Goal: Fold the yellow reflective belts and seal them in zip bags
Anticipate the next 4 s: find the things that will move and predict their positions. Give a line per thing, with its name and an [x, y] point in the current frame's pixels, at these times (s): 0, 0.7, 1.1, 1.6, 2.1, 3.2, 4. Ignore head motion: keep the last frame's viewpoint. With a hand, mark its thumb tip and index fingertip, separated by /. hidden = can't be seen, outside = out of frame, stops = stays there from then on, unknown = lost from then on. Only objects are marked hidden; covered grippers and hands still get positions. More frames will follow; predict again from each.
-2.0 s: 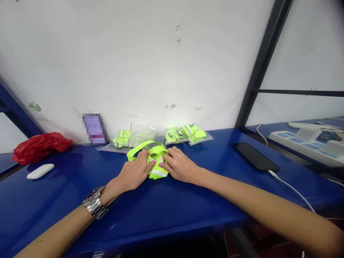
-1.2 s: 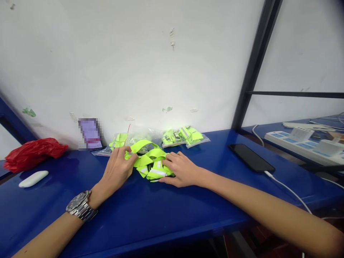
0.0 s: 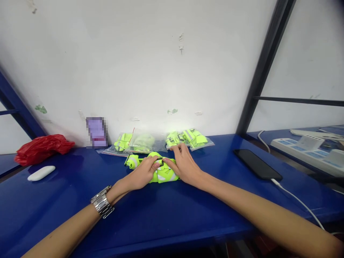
yellow reflective belt: [157, 168] [158, 166] [162, 169] [169, 178] [168, 173] [170, 171] [166, 176]
left hand: [159, 163]/[161, 164] [162, 177]/[166, 162] [163, 177]/[165, 169] [165, 171]/[164, 173] [168, 182]/[167, 169] [172, 184]/[173, 157] [161, 192]/[165, 170]
right hand: [165, 162]/[168, 156] [164, 181]/[169, 170] [166, 193]/[172, 173] [166, 160]/[183, 171] [175, 162]/[171, 163] [169, 157]/[174, 165] [166, 196]/[159, 168]

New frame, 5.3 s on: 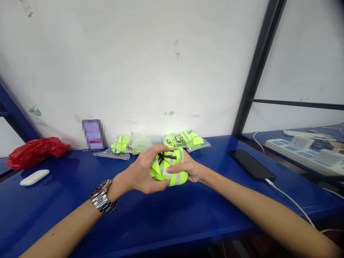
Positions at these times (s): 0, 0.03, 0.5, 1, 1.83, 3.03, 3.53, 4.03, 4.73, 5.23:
yellow reflective belt: [169, 166] [169, 166] [165, 163] [167, 167] [171, 160] [165, 157] [167, 159] [165, 167] stops
left hand: [165, 178]/[170, 150] [166, 178]/[168, 150] [147, 152]/[157, 146] [148, 167]/[156, 143] [170, 161]/[165, 154] [171, 162]/[162, 147] [173, 168]/[167, 149] [169, 171]/[168, 151] [162, 171]/[171, 154] [128, 136]/[134, 135]
right hand: [168, 173]/[161, 157] [168, 171]/[161, 156] [170, 158]/[162, 155] [169, 163]/[158, 161] [165, 161]/[168, 150] [162, 169]/[166, 149] [166, 180]/[161, 163] [163, 183]/[156, 162] [163, 184]/[157, 164] [164, 181]/[162, 165]

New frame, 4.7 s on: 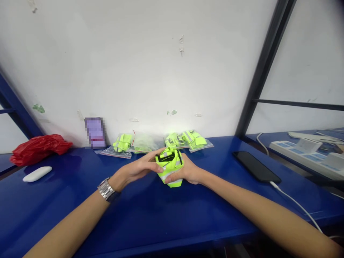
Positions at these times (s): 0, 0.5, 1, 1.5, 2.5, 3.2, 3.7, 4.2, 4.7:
yellow reflective belt: [170, 167] [172, 167] [179, 157] [180, 162] [176, 173] [169, 170] [169, 169] [178, 174] [180, 178]
clear zip bag with red seal: [146, 140] [146, 140] [126, 157] [139, 179] [145, 164] [151, 154] [151, 153] [156, 151] [145, 159]
left hand: [166, 171]/[175, 154] [131, 134]/[137, 133] [143, 162]/[143, 158] [143, 201]/[162, 157] [160, 178]/[168, 152] [165, 162]/[159, 169] [162, 160]/[157, 169] [167, 168]/[173, 164] [165, 180]/[176, 160]
right hand: [167, 184]/[161, 164] [168, 181]/[165, 165] [174, 168]/[174, 153] [177, 174]/[172, 159] [177, 192]/[168, 169] [175, 184]/[173, 164] [175, 187]/[172, 163] [174, 189]/[171, 166] [179, 192]/[172, 177]

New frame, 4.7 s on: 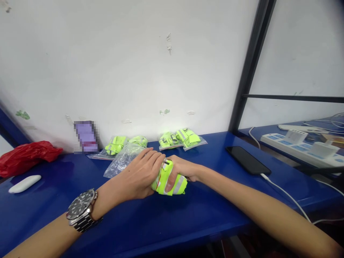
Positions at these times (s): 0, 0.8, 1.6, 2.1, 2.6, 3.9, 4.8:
yellow reflective belt: [169, 178] [169, 178] [166, 165] [162, 165] [162, 175] [158, 171] [157, 166]
clear zip bag with red seal: [132, 162] [136, 164] [147, 145] [139, 151] [132, 158] [128, 156] [136, 157]
left hand: [155, 181]/[166, 160] [155, 184]/[170, 164] [152, 172]/[155, 173] [154, 180]/[157, 189] [148, 178]/[161, 153] [147, 165]/[156, 156] [149, 167]/[147, 173]
right hand: [168, 192]/[161, 177] [160, 185]/[160, 173] [161, 160]/[159, 156] [158, 161]/[157, 157] [153, 179]/[155, 159] [156, 177]/[155, 174] [162, 174]/[155, 160]

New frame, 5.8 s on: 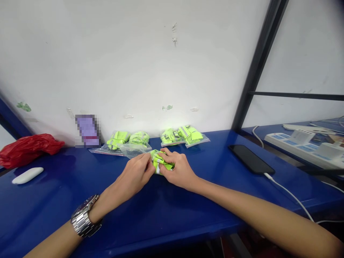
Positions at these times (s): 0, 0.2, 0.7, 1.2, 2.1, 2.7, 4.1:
yellow reflective belt: [160, 161] [160, 162] [160, 161] [159, 162] [160, 156] [156, 160] [153, 167]
clear zip bag with red seal: [139, 152] [138, 154] [140, 152] [139, 153] [146, 148] [125, 155] [134, 163]
left hand: [151, 163]/[147, 170] [154, 164]/[151, 170] [153, 163]/[147, 170] [152, 165]/[150, 173] [182, 187]/[181, 197] [151, 167]/[152, 145] [162, 174]/[165, 157]
right hand: [161, 167]/[155, 158] [159, 170]/[153, 162] [160, 166]/[156, 154] [157, 166]/[156, 161] [160, 153]/[161, 153] [165, 149]/[158, 158] [159, 175]/[156, 160]

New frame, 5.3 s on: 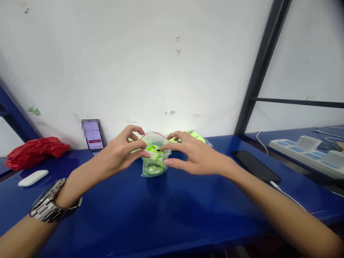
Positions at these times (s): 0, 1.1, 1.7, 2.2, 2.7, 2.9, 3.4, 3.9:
yellow reflective belt: [154, 160] [157, 163] [158, 169] [160, 170] [160, 173] stops
clear zip bag with red seal: [154, 156] [157, 158] [158, 163] [159, 164] [159, 168] stops
left hand: [145, 152]/[143, 152] [137, 144]/[138, 145] [137, 142]/[134, 142] [136, 145]/[130, 136] [142, 151]/[142, 149] [141, 149]/[140, 150] [140, 149]/[138, 153] [143, 150]/[143, 152]
right hand: [167, 162]/[162, 151] [176, 151]/[174, 150] [177, 141]/[177, 141] [178, 143]/[183, 132] [176, 149]/[172, 146] [175, 147]/[174, 148] [176, 147]/[177, 149] [169, 148]/[172, 151]

